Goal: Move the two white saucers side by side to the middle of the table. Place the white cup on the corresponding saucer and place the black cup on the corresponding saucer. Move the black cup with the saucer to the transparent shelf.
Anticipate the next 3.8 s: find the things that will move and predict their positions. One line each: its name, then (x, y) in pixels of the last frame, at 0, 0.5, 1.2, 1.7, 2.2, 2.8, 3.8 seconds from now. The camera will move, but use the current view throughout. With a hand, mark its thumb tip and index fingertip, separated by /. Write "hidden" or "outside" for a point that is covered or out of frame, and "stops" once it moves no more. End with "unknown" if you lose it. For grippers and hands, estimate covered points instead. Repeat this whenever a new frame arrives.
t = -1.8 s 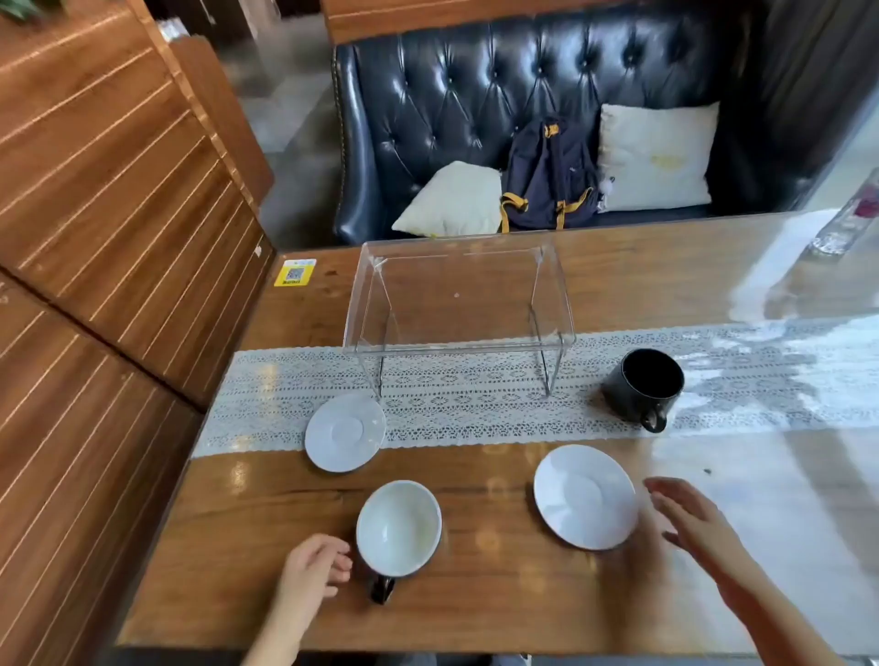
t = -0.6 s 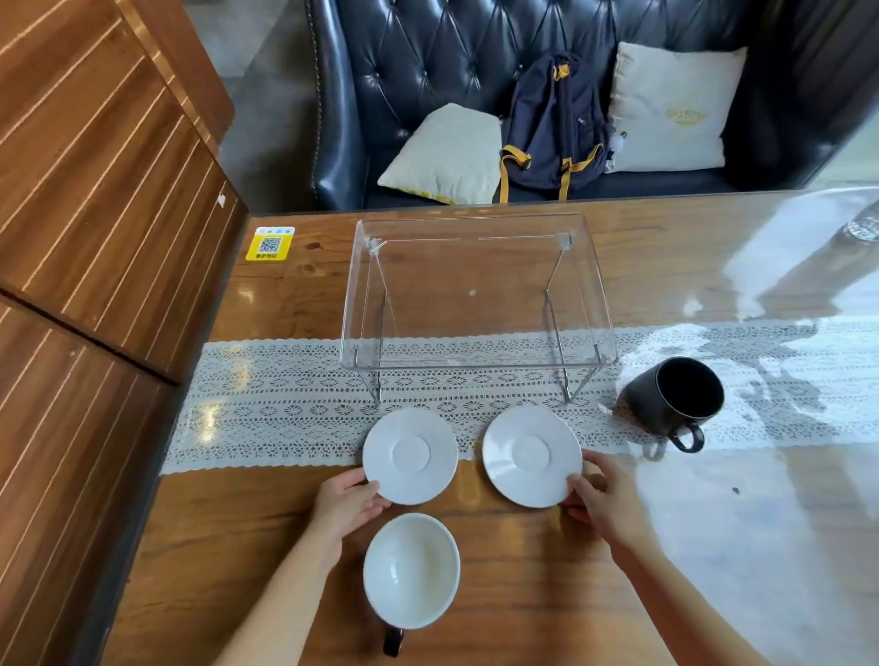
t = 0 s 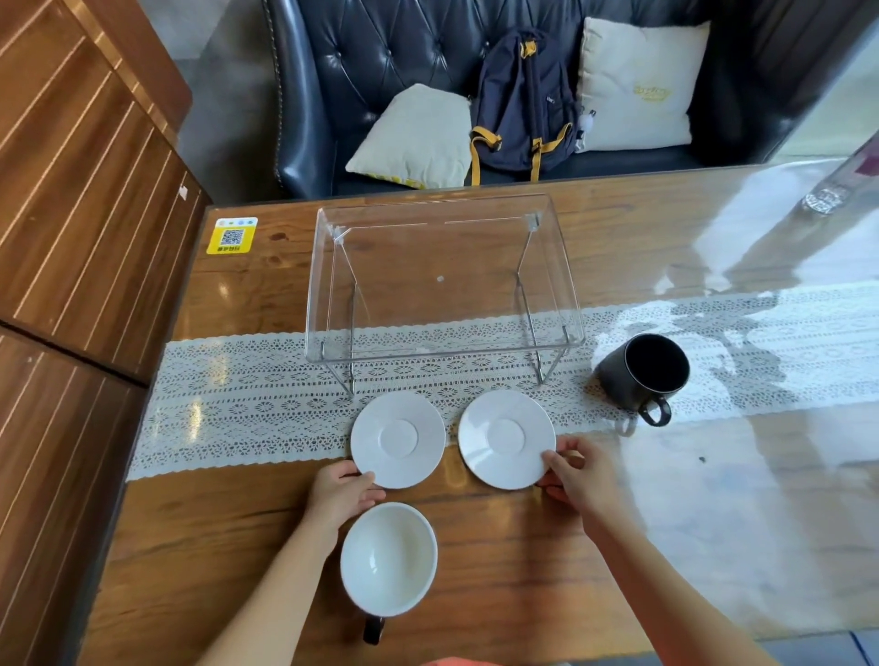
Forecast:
white saucer: (507, 438) (507, 441) (507, 441) (507, 441) (507, 441) (507, 441) (511, 457)
white cup with black exterior and handle: (389, 560) (389, 560) (390, 562) (382, 485) (394, 444) stops
black cup: (644, 372) (644, 372) (647, 392) (566, 424) (519, 422) (513, 430) (511, 439)
left hand: (370, 477)/(368, 472) (353, 472)/(362, 497) (388, 615)/(394, 651) (375, 535)/(375, 580) (387, 487)/(395, 518) (392, 491)/(407, 500) (505, 448)/(477, 421)
right hand: (545, 455)/(549, 455) (569, 450)/(567, 458) (647, 420)/(639, 448) (594, 471)/(596, 506) (540, 464)/(546, 494) (529, 471)/(530, 494) (543, 439)/(540, 418)

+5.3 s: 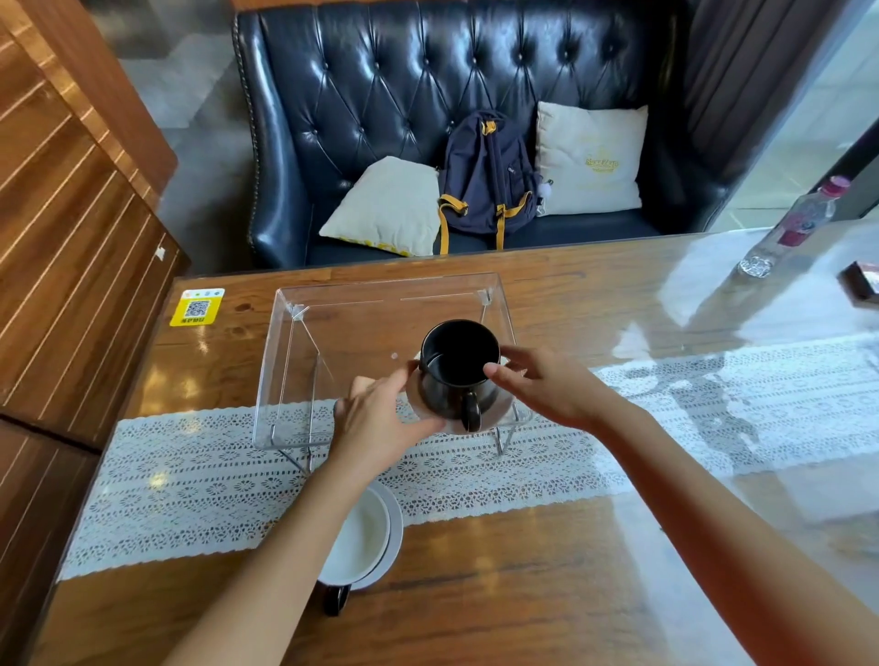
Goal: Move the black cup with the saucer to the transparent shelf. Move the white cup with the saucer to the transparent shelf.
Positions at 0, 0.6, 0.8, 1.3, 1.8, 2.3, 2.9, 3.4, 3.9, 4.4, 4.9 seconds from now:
white saucer: (357, 536) (357, 536) (357, 536) (357, 536) (357, 536) (357, 536) (357, 536) (350, 558) (339, 433) (334, 398) (326, 399)
white saucer: (460, 393) (465, 384) (466, 366) (459, 324) stops
white cup with black exterior and handle: (345, 538) (345, 538) (345, 538) (345, 538) (345, 538) (345, 538) (345, 538) (351, 544) (346, 408) (332, 373) (322, 373)
black cup: (459, 367) (463, 356) (462, 340) (455, 300) stops
left hand: (446, 417)/(422, 371) (460, 407)/(427, 361) (459, 386)/(427, 349) (455, 344)/(424, 324) (455, 344)/(422, 308) (451, 341)/(422, 316) (304, 498)/(307, 489) (321, 554)/(322, 501) (312, 414)/(305, 358) (307, 361)/(306, 347) (314, 429)/(280, 359)
right hand: (484, 362)/(479, 346) (481, 392)/(489, 332) (480, 373)/(490, 320) (471, 334)/(481, 290) (467, 333)/(480, 284) (470, 336)/(480, 276) (493, 487)/(483, 475) (372, 560)/(382, 517) (380, 412)/(386, 370) (360, 363)/(362, 342) (358, 364)/(370, 354)

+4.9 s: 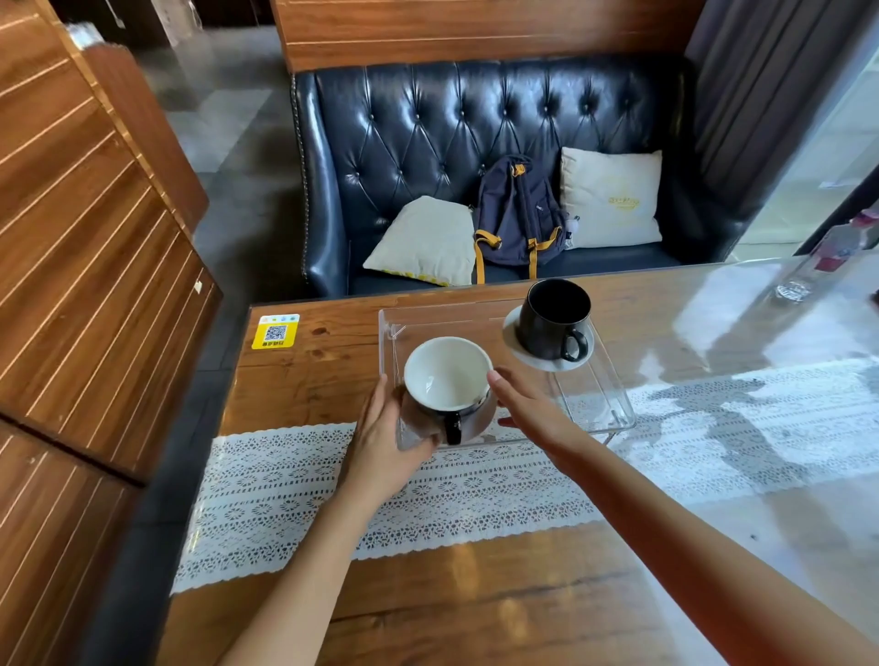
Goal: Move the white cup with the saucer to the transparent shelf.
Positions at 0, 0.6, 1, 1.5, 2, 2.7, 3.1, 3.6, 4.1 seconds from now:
white saucer: (449, 406) (434, 390) (429, 354) stops
white cup with black exterior and handle: (448, 382) (431, 369) (427, 332) stops
left hand: (443, 433)/(403, 370) (428, 419)/(398, 391) (430, 376)/(396, 356) (428, 372)/(393, 347) (428, 369)/(394, 344) (417, 375)/(395, 356) (414, 374)/(394, 358) (415, 372)/(396, 361) (414, 371)/(393, 353)
right hand: (489, 371)/(484, 366) (446, 404)/(463, 366) (434, 368)/(460, 309) (431, 368)/(452, 306) (425, 364)/(451, 305) (447, 374)/(474, 318) (452, 379)/(469, 324) (451, 379)/(467, 327) (452, 378)/(469, 335)

